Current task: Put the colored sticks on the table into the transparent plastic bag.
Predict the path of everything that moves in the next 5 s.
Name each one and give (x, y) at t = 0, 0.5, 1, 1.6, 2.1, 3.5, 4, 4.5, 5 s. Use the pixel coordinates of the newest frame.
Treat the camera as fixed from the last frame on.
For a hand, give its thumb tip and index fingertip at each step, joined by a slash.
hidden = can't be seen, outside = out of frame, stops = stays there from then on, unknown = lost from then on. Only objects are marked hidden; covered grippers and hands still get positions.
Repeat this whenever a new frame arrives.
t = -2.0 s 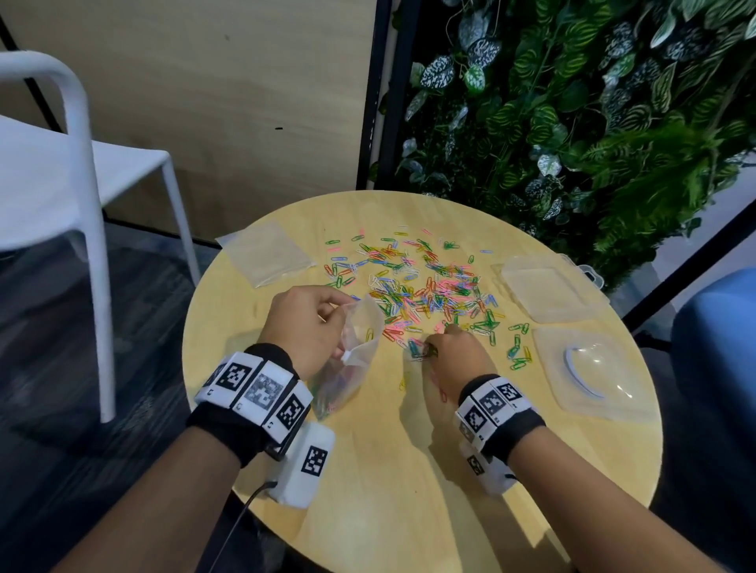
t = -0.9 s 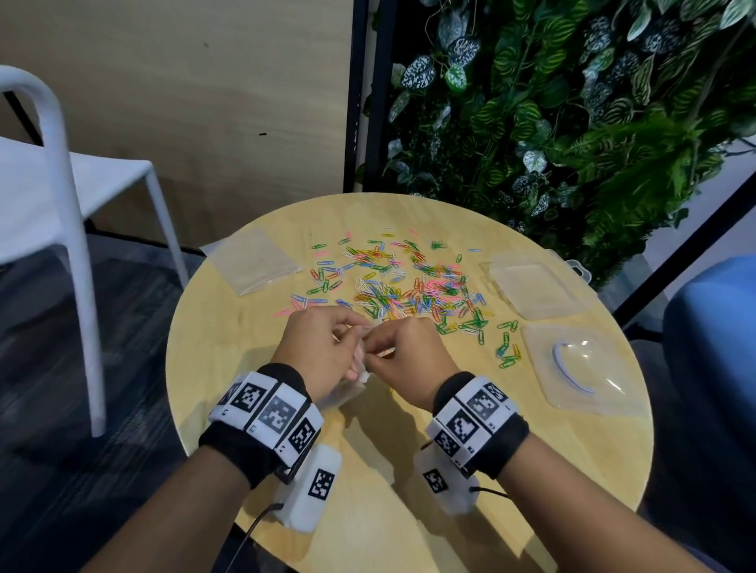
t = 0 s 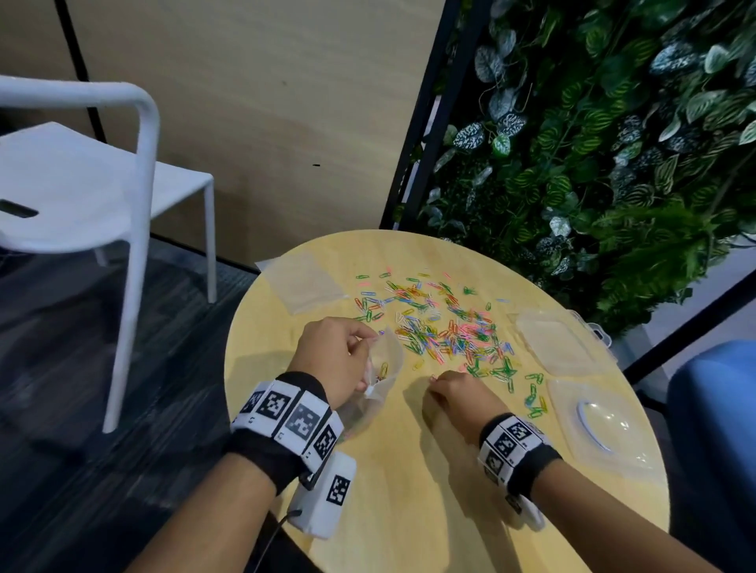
transparent plastic zip bag: (376, 378) (418, 387) (431, 411) (397, 393) (385, 391) (404, 412) (394, 393) (392, 394) (400, 394)
left hand: (361, 338)/(377, 339) (408, 359)/(419, 359) (434, 372)/(442, 376) (391, 350)/(403, 352) (377, 348)/(386, 348) (417, 360)/(424, 365) (392, 347)/(399, 350) (388, 349)/(394, 351) (396, 353)/(405, 357)
right hand: (437, 390)/(427, 391) (481, 362)/(475, 347) (438, 401)/(423, 386) (489, 380)/(467, 371) (449, 416)/(437, 385) (425, 393)/(419, 378) (439, 444)/(417, 413) (490, 410)/(485, 380) (520, 421)/(516, 422)

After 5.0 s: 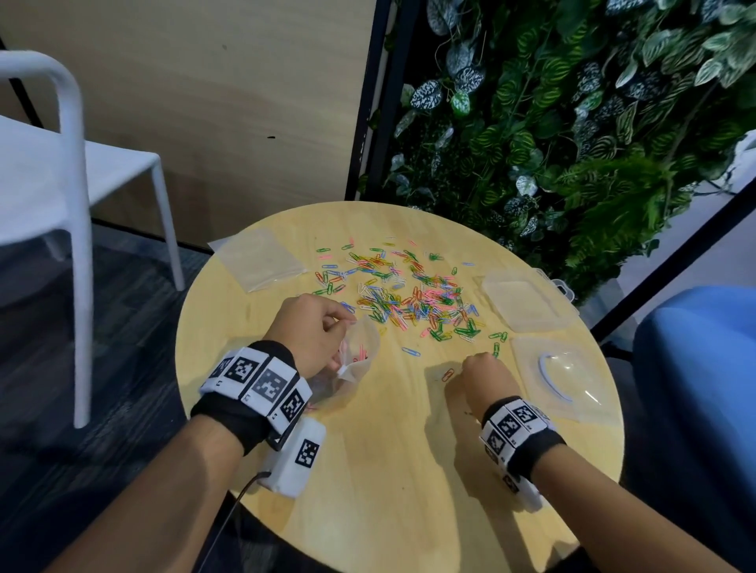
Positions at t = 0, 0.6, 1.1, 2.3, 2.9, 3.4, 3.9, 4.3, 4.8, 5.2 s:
transparent plastic zip bag: (351, 362) (358, 360) (361, 374) (353, 356) (360, 357) (353, 372) (353, 368) (357, 354) stops
left hand: (344, 321)/(354, 324) (357, 323)/(368, 326) (364, 327)/(372, 332) (347, 317)/(357, 321) (351, 319)/(360, 323) (359, 319)/(367, 324) (362, 317)/(370, 322) (350, 311)/(361, 315) (345, 312)/(355, 314) (345, 312)/(350, 317)
right hand: (479, 379)/(476, 380) (414, 333)/(404, 332) (381, 343)/(378, 342) (433, 327)/(444, 332) (451, 311)/(445, 313) (373, 341)/(368, 338) (378, 346)/(363, 356) (472, 322)/(458, 315) (427, 348)/(431, 345) (440, 352)/(438, 359)

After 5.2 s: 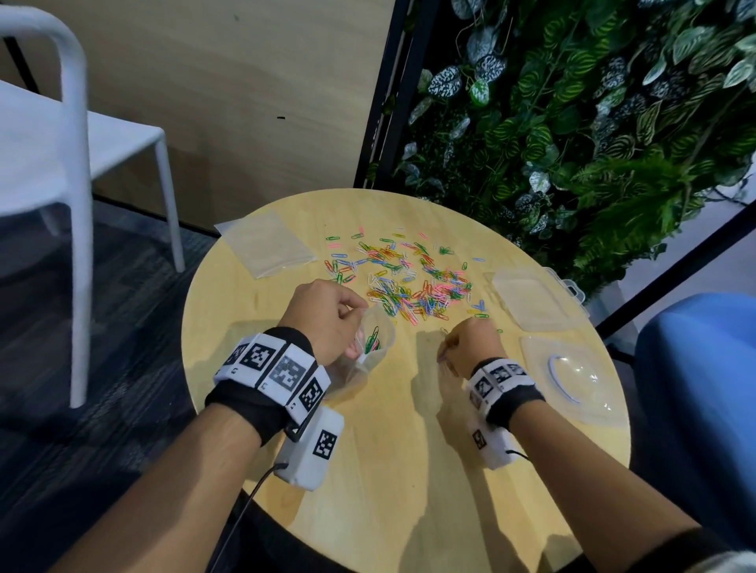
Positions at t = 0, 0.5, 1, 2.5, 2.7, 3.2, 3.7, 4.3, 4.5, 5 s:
transparent plastic zip bag: (367, 348) (377, 349) (367, 363) (357, 342) (361, 342) (361, 354) (313, 335) (257, 312) (265, 307) (298, 309)
left hand: (362, 305)/(367, 310) (368, 311)/(377, 322) (380, 309)/(384, 323) (347, 298)/(355, 306) (349, 298)/(359, 307) (364, 304)/(368, 312) (292, 279)/(303, 285) (245, 267)/(255, 272) (252, 269)/(259, 274) (283, 280)/(293, 287)
right hand: (451, 349)/(448, 355) (421, 305)/(415, 298) (390, 341)/(377, 332) (428, 314)/(428, 313) (432, 316)/(435, 322) (385, 329)/(379, 321) (371, 272)/(345, 274) (331, 312)/(324, 289) (363, 313)/(357, 302) (393, 278)/(392, 278)

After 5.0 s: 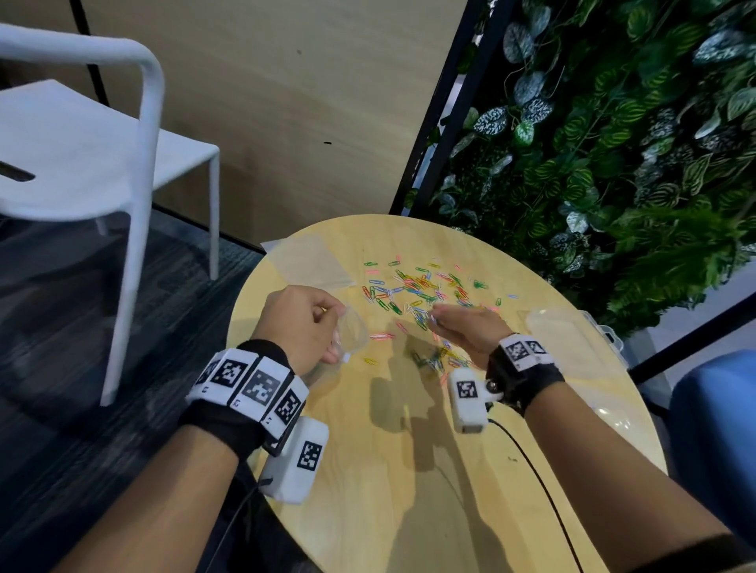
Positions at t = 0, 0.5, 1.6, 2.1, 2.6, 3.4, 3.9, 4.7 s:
transparent plastic zip bag: (346, 339) (343, 361) (340, 345) (362, 350) (379, 365) (385, 360) (378, 353) (385, 357)
left hand: (335, 308)/(344, 316) (349, 312)/(357, 319) (329, 307)/(341, 313) (356, 314)/(364, 322) (375, 323)/(384, 331) (379, 324)/(385, 331) (367, 320)/(379, 325) (380, 321)/(385, 329)
right hand: (435, 313)/(433, 312) (368, 335)/(359, 329) (409, 381)/(406, 348) (458, 369)/(438, 373) (432, 331)/(421, 323) (427, 341)/(420, 326) (418, 353)/(449, 364) (465, 350)/(468, 349)

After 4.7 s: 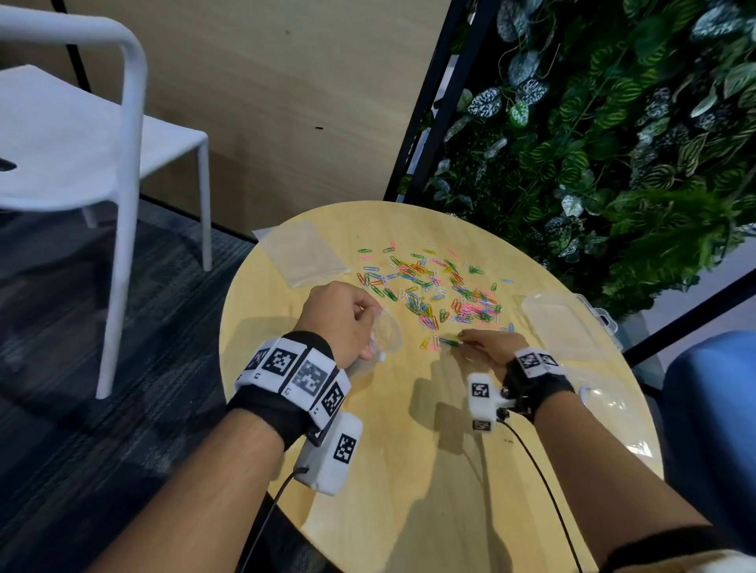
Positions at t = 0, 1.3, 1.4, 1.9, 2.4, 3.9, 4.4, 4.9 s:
transparent plastic zip bag: (379, 341) (366, 333) (366, 332) (369, 330) (386, 341) (348, 336) (371, 333) (388, 337)
left hand: (374, 306)/(379, 314) (349, 292)/(361, 298) (353, 294)/(364, 300) (358, 292)/(367, 301) (377, 302)/(384, 311) (339, 288)/(349, 290) (365, 296)/(373, 299) (380, 305)/(389, 310)
right hand: (460, 335)/(463, 334) (416, 341)/(439, 329) (415, 330)/(433, 318) (425, 311)/(420, 316) (459, 308)/(451, 303) (414, 344)/(414, 311) (465, 342)/(461, 352) (462, 310)/(452, 309)

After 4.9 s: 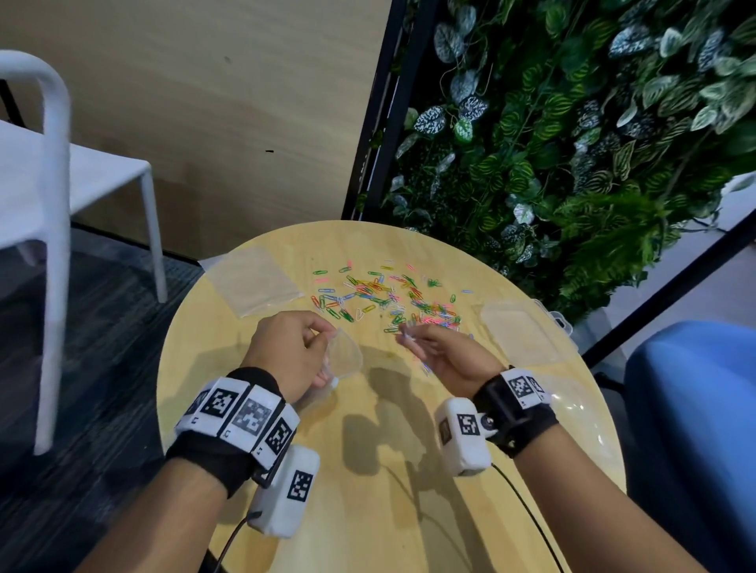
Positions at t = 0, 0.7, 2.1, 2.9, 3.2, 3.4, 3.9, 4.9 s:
transparent plastic zip bag: (334, 364) (337, 363) (353, 362) (360, 370) (346, 356) (346, 353) (355, 353) (355, 369)
left hand: (324, 332)/(334, 336) (323, 327)/(336, 331) (344, 327)/(351, 332) (362, 321)/(370, 323) (334, 311)/(347, 311) (333, 309)/(344, 310) (343, 315)/(355, 316) (356, 321)/(364, 324)
right hand: (412, 329)/(403, 328) (422, 364)/(445, 345) (443, 344)/(450, 351) (379, 341)/(374, 337) (433, 326)/(442, 310) (425, 331)/(426, 318) (446, 322)/(447, 324) (369, 345)/(354, 354)

